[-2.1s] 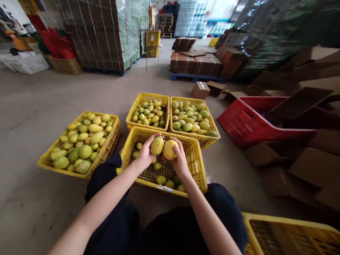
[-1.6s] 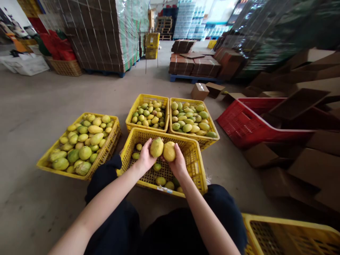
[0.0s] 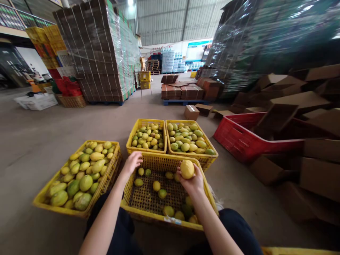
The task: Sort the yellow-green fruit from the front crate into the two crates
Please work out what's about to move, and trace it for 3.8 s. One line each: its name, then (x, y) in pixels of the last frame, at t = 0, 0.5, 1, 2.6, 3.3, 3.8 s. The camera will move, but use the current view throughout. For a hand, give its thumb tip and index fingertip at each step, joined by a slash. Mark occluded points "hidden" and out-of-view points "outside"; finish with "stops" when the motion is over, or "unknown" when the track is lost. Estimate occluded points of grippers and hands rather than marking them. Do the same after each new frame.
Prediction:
yellow oval fruit: (187, 169) (173, 201) (202, 151) (199, 153) stops
yellow-green fruit: (139, 182) (139, 182) (139, 182) hidden (184, 187) (226, 195)
left hand: (139, 154)/(142, 154) (151, 187)/(150, 180) (146, 184)/(144, 181) unknown
right hand: (190, 164)/(185, 161) (171, 188)/(169, 190) (201, 148)/(202, 150) (205, 170)/(204, 170) (191, 172)/(192, 175) (224, 172)/(223, 174)

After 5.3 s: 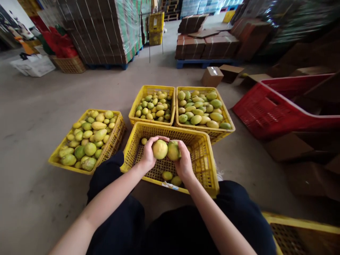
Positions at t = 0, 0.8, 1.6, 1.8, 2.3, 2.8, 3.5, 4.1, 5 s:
ridged yellow-green fruit: (160, 149) (159, 142) (159, 145) (156, 148) (155, 148) (153, 144) (155, 146) (156, 148) (156, 140)
left hand: (157, 137)/(166, 140) (153, 136)/(159, 137) (153, 133)/(160, 133) (152, 133)/(161, 133) (154, 136)/(163, 134) (152, 135)/(158, 132) (154, 134)/(161, 134) (154, 136)/(164, 141) (153, 131)/(157, 131)
right hand: (178, 141)/(173, 145) (166, 146)/(171, 141) (176, 140)/(172, 139) (175, 142)/(169, 141) (176, 143)/(169, 140) (174, 143)/(168, 142) (172, 146)/(168, 140) (171, 153)/(168, 142) (170, 144)/(166, 143)

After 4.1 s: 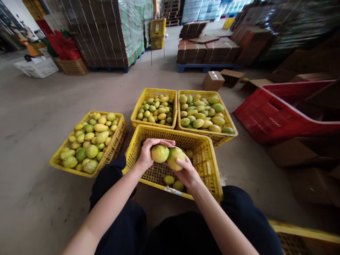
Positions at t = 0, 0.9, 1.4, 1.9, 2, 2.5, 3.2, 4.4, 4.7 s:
yellow-green fruit: (176, 159) (173, 155) (181, 156) (188, 155) (187, 154) (180, 147) (184, 149) (193, 152) (184, 155)
ridged yellow-green fruit: (160, 153) (160, 144) (163, 144) (167, 145) (167, 143) (161, 144) (167, 146) (157, 143) (158, 147)
left hand: (159, 140)/(168, 146) (156, 135)/(160, 134) unknown
right hand: (175, 158)/(172, 147) (174, 148)/(169, 147) (184, 146)/(176, 148) (194, 145)/(181, 146) (192, 144)/(181, 144) (187, 146)/(181, 139) (190, 140)/(179, 147) (199, 142)/(187, 141) (188, 144)/(183, 142)

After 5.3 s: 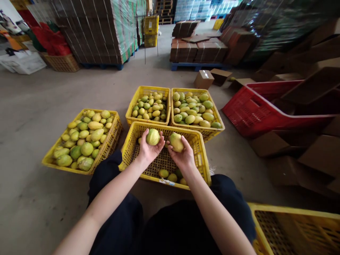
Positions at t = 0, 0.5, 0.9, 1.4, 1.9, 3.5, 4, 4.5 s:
yellow-green fruit: (176, 142) (178, 145) (177, 143) (178, 147) (178, 148) (174, 148) (160, 160) hidden
ridged yellow-green fruit: (153, 137) (155, 140) (155, 139) (153, 142) (153, 141) (149, 142) (144, 136) (140, 134)
left hand: (148, 130)/(158, 131) (152, 134)/(158, 130) (151, 131)/(155, 129) (148, 133)/(151, 130) (147, 133)/(152, 127) (145, 136)/(149, 131) (139, 129)/(142, 127) (134, 129)/(136, 127)
right hand: (179, 136)/(177, 135) (178, 139)/(173, 135) (181, 136)/(174, 133) (182, 137)/(176, 133) (183, 136)/(179, 134) (177, 139)/(172, 136) (158, 149)/(157, 150) (157, 144)/(156, 144)

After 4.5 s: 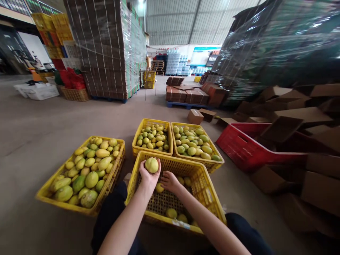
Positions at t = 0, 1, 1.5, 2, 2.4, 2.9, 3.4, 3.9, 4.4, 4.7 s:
ridged yellow-green fruit: (151, 165) (183, 143) hidden hidden hidden hidden hidden hidden hidden hidden
green fruit: hidden (155, 173) (155, 173) (155, 173) (155, 173) (160, 181) (165, 191) (210, 199) (247, 199) (250, 201)
round yellow fruit: (159, 188) (159, 188) (159, 188) (159, 188) (159, 188) (159, 188) (159, 188) (159, 188) (159, 188) (168, 185)
left hand: (146, 160)/(148, 157) (183, 136)/(184, 138) unknown
right hand: (164, 176)/(163, 176) (194, 180)/(194, 179) (191, 182)/(193, 182) (192, 180)/(193, 179) (199, 186)/(199, 186) (205, 185)/(204, 189) (204, 192)/(203, 189) (205, 186)/(201, 185) (250, 188)/(244, 187) (251, 190)/(247, 188)

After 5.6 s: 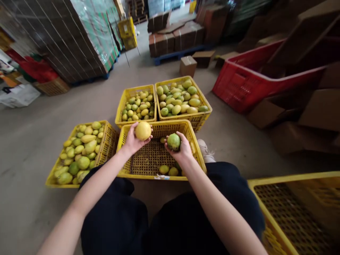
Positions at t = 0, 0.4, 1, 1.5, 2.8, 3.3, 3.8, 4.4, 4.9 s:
green fruit: (174, 142) (160, 143) (153, 144) (151, 141) (141, 141) (153, 143) (149, 140) (143, 143) (147, 144)
round yellow fruit: (143, 131) (139, 142) (135, 144) (131, 138) (131, 144) (139, 141) (134, 141) (135, 143) (137, 144)
left hand: (139, 124)/(148, 126) (136, 132)/(138, 130) (133, 132)/(134, 133) (129, 135)/(136, 131) (128, 130)/(131, 134) (134, 137)/(137, 135) (130, 132)/(133, 131) (129, 132)/(134, 132) (132, 134)/(137, 134)
right hand: (176, 132)/(174, 133) (162, 130)/(159, 134) (158, 131)/(154, 134) (155, 133)/(150, 137) (140, 149)/(149, 133) (156, 133)/(157, 137) (153, 133)/(155, 134) (141, 147)/(147, 135) (145, 143)/(149, 137)

